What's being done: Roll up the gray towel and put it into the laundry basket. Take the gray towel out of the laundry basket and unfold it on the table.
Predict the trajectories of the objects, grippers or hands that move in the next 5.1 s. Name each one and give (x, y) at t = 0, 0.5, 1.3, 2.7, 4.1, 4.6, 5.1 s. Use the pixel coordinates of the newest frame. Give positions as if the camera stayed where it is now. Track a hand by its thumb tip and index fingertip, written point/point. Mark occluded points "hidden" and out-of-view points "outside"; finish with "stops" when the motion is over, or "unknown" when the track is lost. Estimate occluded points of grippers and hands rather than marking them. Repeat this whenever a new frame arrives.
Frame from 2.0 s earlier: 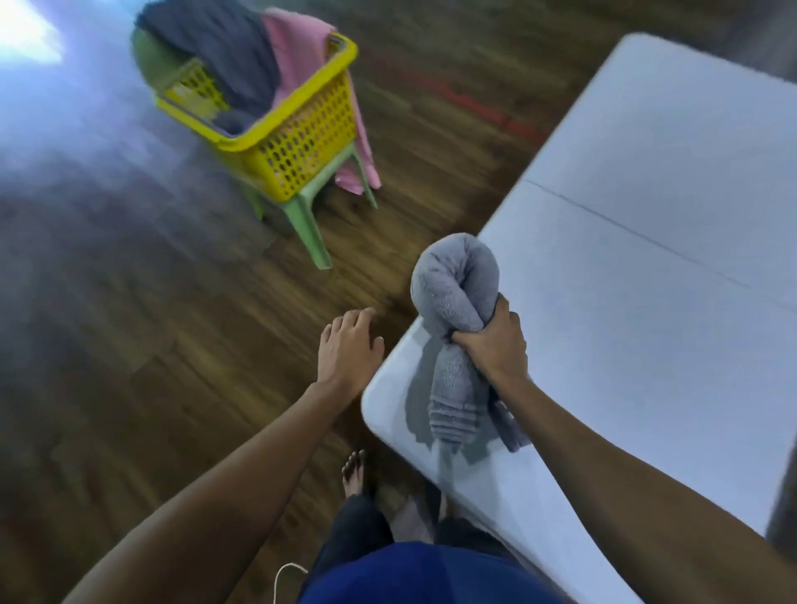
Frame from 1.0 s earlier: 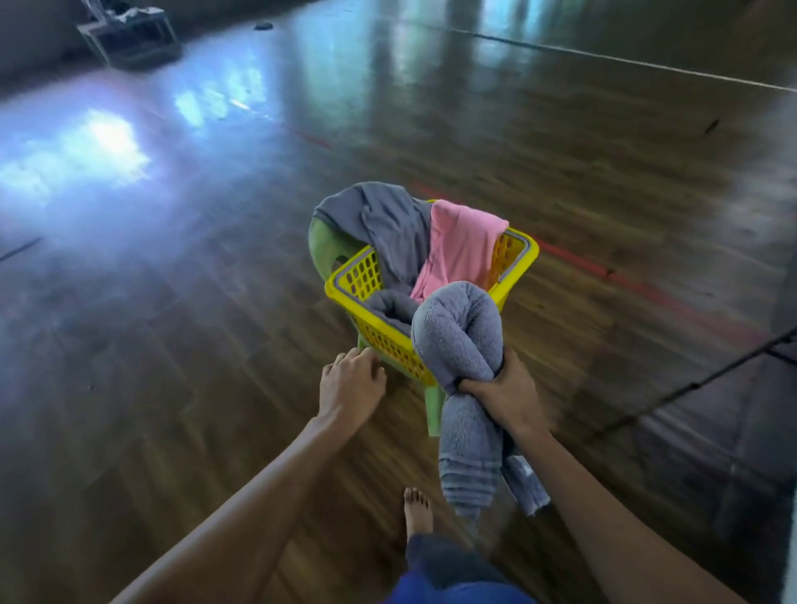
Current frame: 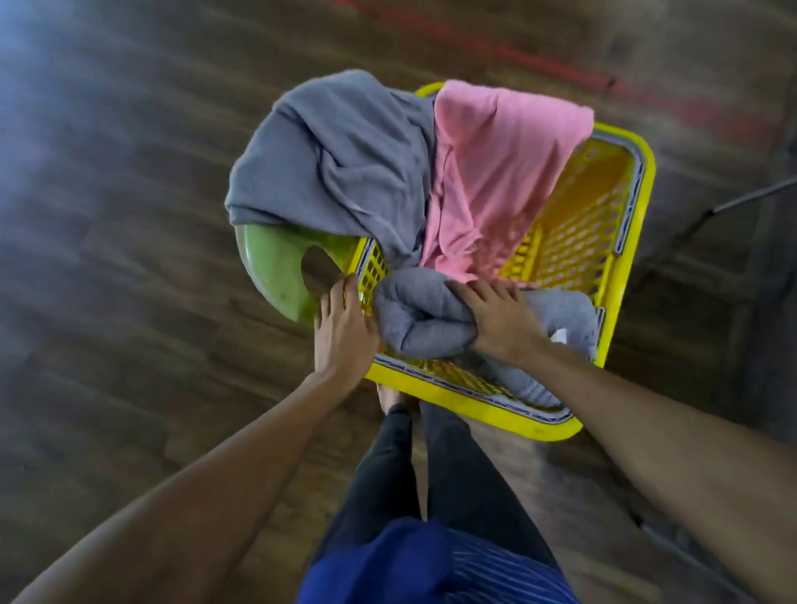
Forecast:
gray towel: (342, 156) (342, 156) (342, 156) (337, 177) (347, 158) (358, 167) (347, 154)
left hand: (366, 317)/(351, 277) (366, 332)/(354, 276) (352, 268)/(360, 262) (329, 127)/(316, 127) (376, 33)/(369, 46) (446, 67)/(481, 56) outside/(426, 3)
right hand: (462, 348)/(451, 281) (454, 353)/(457, 289) (405, 287)/(401, 279) (375, 159)/(369, 161) (498, 138)/(497, 175) (475, 42)/(463, 60) (537, 53)/(523, 60)

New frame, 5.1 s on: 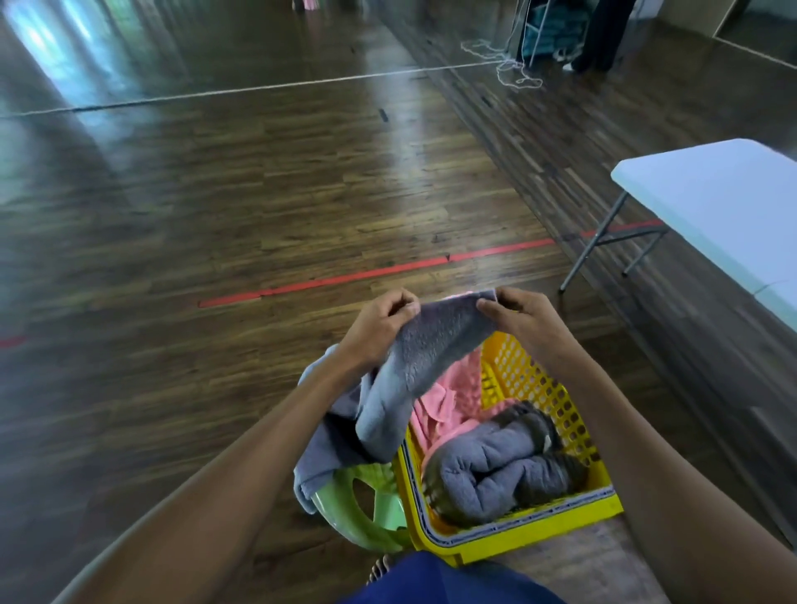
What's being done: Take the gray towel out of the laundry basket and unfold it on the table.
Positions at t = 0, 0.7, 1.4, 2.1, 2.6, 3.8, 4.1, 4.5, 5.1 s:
gray towel: (380, 392) (356, 374) (345, 378) (310, 361) (309, 367) (282, 350) (276, 338) (278, 348) (256, 359)
left hand: (420, 308)/(421, 314) (348, 240)/(355, 242) (341, 261)/(347, 260) (224, 263)/(237, 280) (271, 286)/(276, 307) (250, 281)/(251, 294) (187, 259)/(185, 283) (269, 290)/(280, 263) (238, 291)/(252, 255)
right hand: (477, 307)/(473, 312) (409, 290)/(423, 308) (371, 275)/(395, 290) (324, 272)/(351, 287) (293, 271)/(318, 286) (273, 282)/(306, 291) (322, 292)/(320, 309) (265, 280)/(273, 299) (265, 285)/(285, 299)

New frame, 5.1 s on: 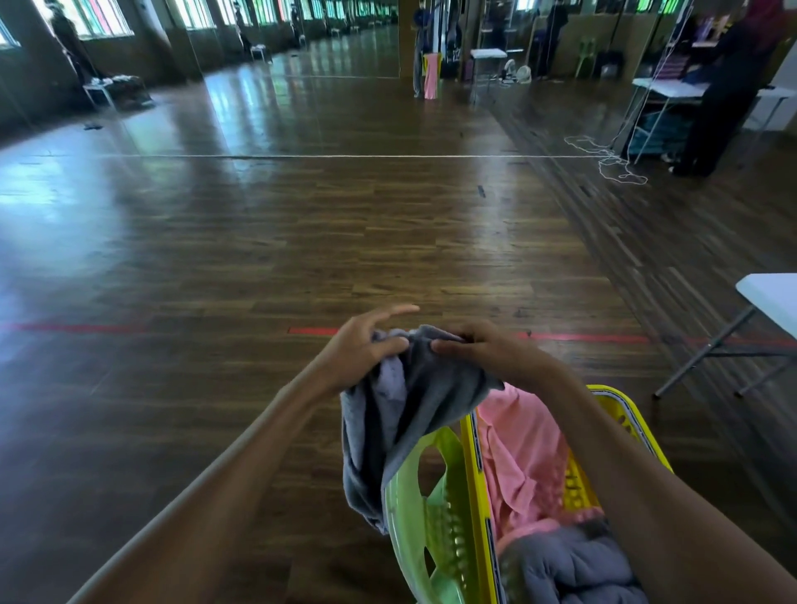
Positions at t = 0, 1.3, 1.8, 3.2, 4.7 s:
gray towel: (398, 405) outside outside outside outside
left hand: (407, 343)/(422, 315) outside outside outside (769, 216)/(781, 214)
right hand: (431, 343)/(439, 357) (426, 528)/(424, 553) outside outside outside

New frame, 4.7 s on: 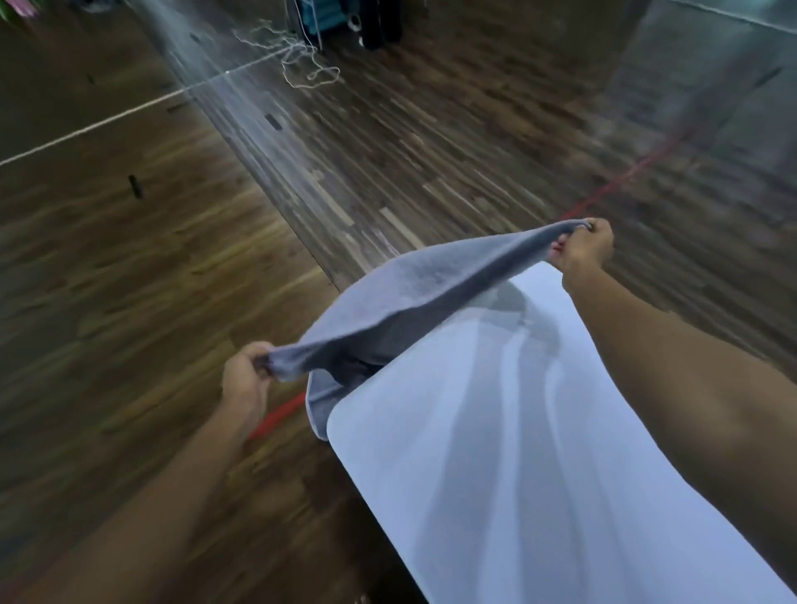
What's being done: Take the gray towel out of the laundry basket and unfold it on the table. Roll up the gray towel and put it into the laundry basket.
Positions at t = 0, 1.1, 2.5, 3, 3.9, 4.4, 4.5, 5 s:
gray towel: (405, 299) (456, 360) (509, 447) outside outside outside stops
left hand: (267, 358)/(275, 356) (389, 435)/(385, 436) outside/(509, 594) outside outside unknown
right hand: (580, 237)/(572, 226) (591, 326)/(626, 332) (655, 493)/(684, 456) outside outside unknown

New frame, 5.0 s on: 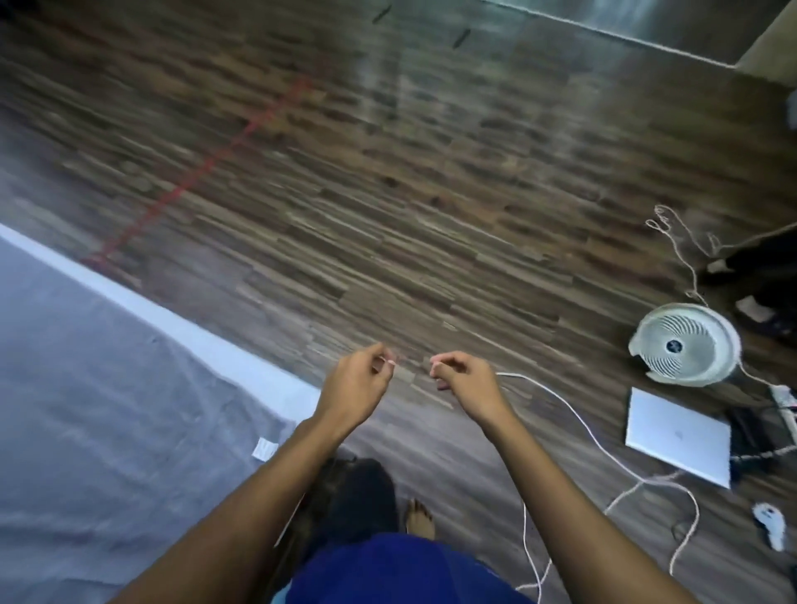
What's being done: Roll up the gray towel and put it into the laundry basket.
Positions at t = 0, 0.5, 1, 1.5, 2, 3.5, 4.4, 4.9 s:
gray towel: (93, 430) (93, 430) (93, 430) outside outside outside outside outside
left hand: (389, 363)/(397, 363) (248, 329)/(254, 323) (267, 401)/(250, 409) (291, 363)/(271, 391) (298, 375)/(286, 371) (133, 272)/(129, 274) (99, 248)/(73, 251) (67, 243)/(73, 252)
right hand: (435, 368)/(427, 366) (290, 302)/(282, 306) (212, 358)/(209, 370) (178, 336)/(173, 359) (201, 325)/(184, 349) (78, 241)/(67, 252) (16, 216)/(7, 218) (21, 201)/(29, 209)

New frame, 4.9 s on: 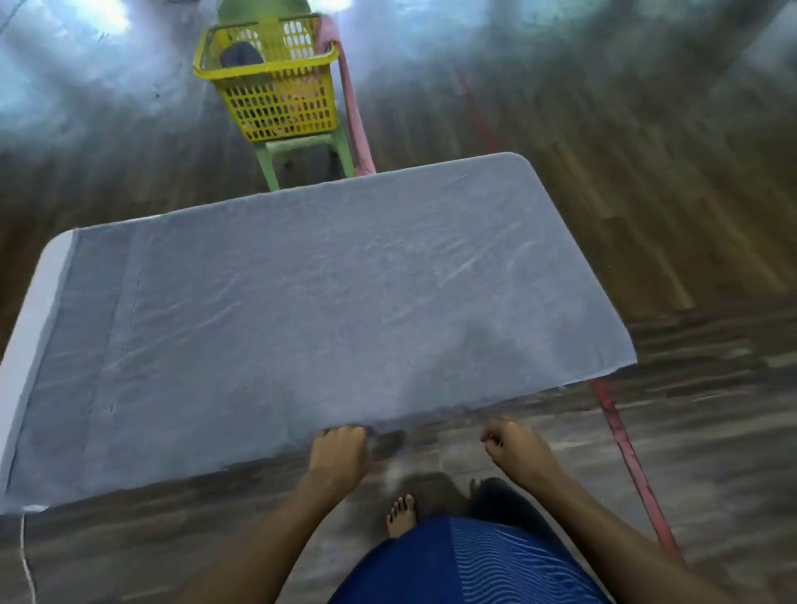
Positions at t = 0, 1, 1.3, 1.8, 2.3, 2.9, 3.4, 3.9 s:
gray towel: (330, 318) (425, 284) (433, 279) (424, 282) (323, 295) stops
left hand: (361, 441)/(362, 438) (566, 375)/(568, 350) (577, 421)/(586, 392) (590, 414)/(588, 400) (462, 416)/(461, 415) outside outside outside
right hand: (489, 438)/(483, 437) (637, 365)/(611, 343) (641, 370)/(628, 363) (646, 399)/(630, 385) (513, 386)/(503, 387) (182, 551)/(172, 565) outside outside

